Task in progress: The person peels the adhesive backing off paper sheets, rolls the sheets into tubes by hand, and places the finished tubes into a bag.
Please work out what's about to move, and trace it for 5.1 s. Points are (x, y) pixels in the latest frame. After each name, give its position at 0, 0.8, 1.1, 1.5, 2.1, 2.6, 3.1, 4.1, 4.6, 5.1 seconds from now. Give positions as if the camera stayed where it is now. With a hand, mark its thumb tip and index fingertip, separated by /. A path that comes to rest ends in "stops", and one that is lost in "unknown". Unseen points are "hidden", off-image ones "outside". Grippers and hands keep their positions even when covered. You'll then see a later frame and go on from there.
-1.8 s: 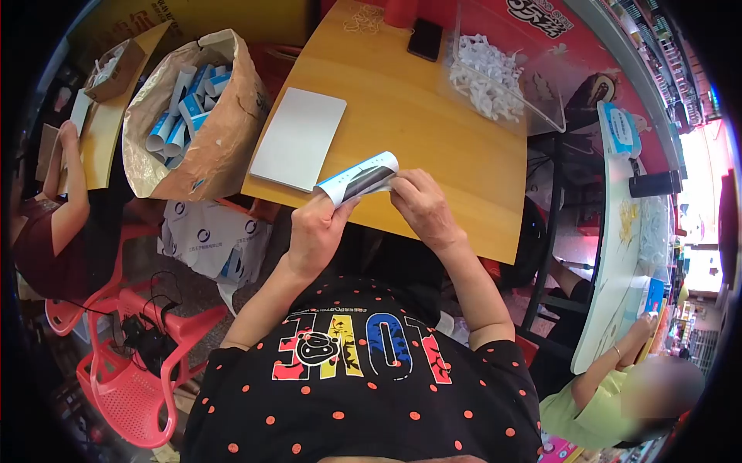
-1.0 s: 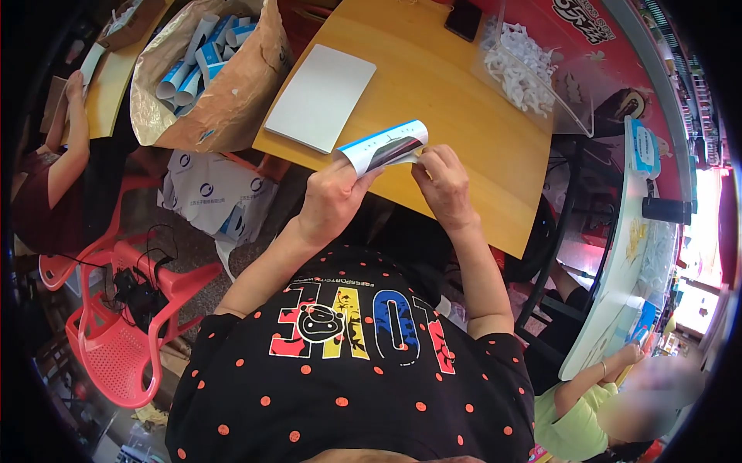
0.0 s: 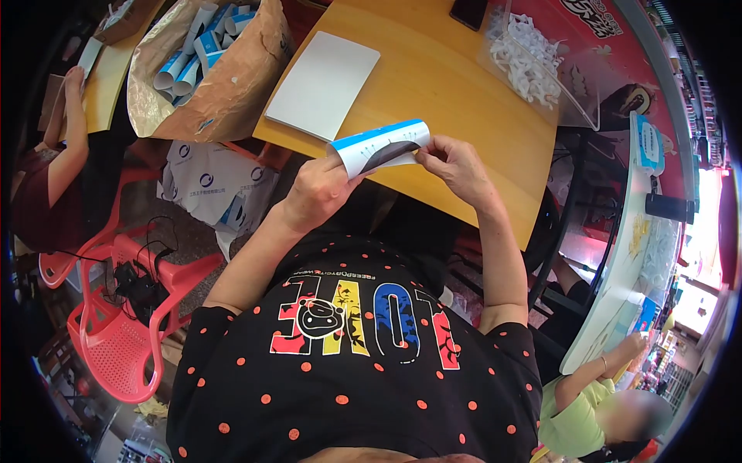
blue and white printed paper sheet: (380, 147) (372, 140) (381, 139) (356, 129) (362, 126) (366, 136) (369, 139) (360, 141) stops
white adhesive backing strip: hidden (398, 148) (315, 218) hidden hidden hidden hidden hidden hidden hidden
left hand: (365, 171)/(368, 157) (360, 167)/(363, 151) (368, 164)/(372, 148) (336, 138)/(345, 130) (342, 130)/(351, 123) (351, 139)/(359, 132) (368, 149)/(366, 138) (359, 145)/(356, 136) (355, 143)/(354, 135) (341, 137)/(343, 137)
right hand: (419, 155)/(425, 160) (410, 153)/(412, 155) (340, 261)/(347, 257) (565, 50)/(568, 41) (408, 131)/(414, 126) (403, 141)/(402, 127) (380, 146)/(387, 132) (384, 138)/(376, 137) (391, 133)/(381, 133) (394, 135)/(384, 135)

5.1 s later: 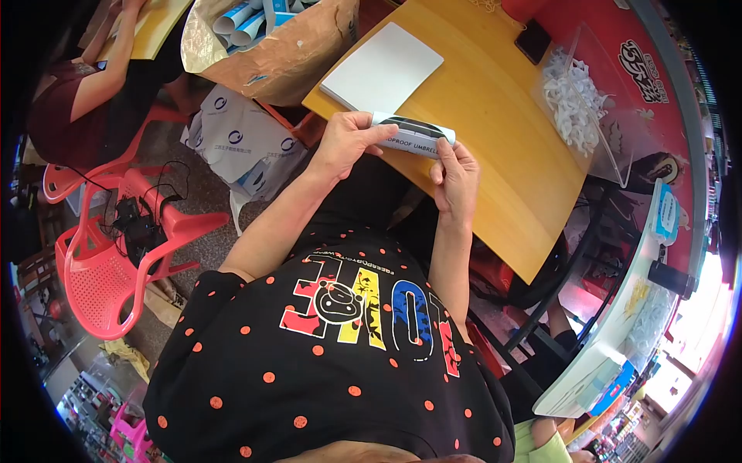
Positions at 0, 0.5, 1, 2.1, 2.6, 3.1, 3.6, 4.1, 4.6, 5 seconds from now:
blue and white printed paper sheet: (413, 134) (404, 139) (324, 38) hidden hidden hidden hidden hidden hidden hidden
blue and white printed paper sheet: (383, 71) (383, 71) (383, 71) (383, 71) (350, 129) (396, 162) (420, 159) (410, 163) stops
left hand: (394, 128)/(395, 129) (372, 129)/(373, 136) (278, 51)/(284, 63) (295, 127)/(301, 121) (316, 92)/(346, 100) (380, 174)/(409, 170) (365, 151)/(377, 139) (390, 172)/(402, 165) (393, 170)/(400, 161) (387, 162)/(395, 157)
right hand: (445, 140)/(435, 137) (440, 141)/(430, 142) (473, 145)/(456, 124) (382, 128)/(382, 114) (400, 179)/(395, 163) (460, 175)/(455, 176) (470, 174)/(472, 170) (461, 177)/(465, 178) (455, 176)/(456, 174) (449, 174)/(448, 171)

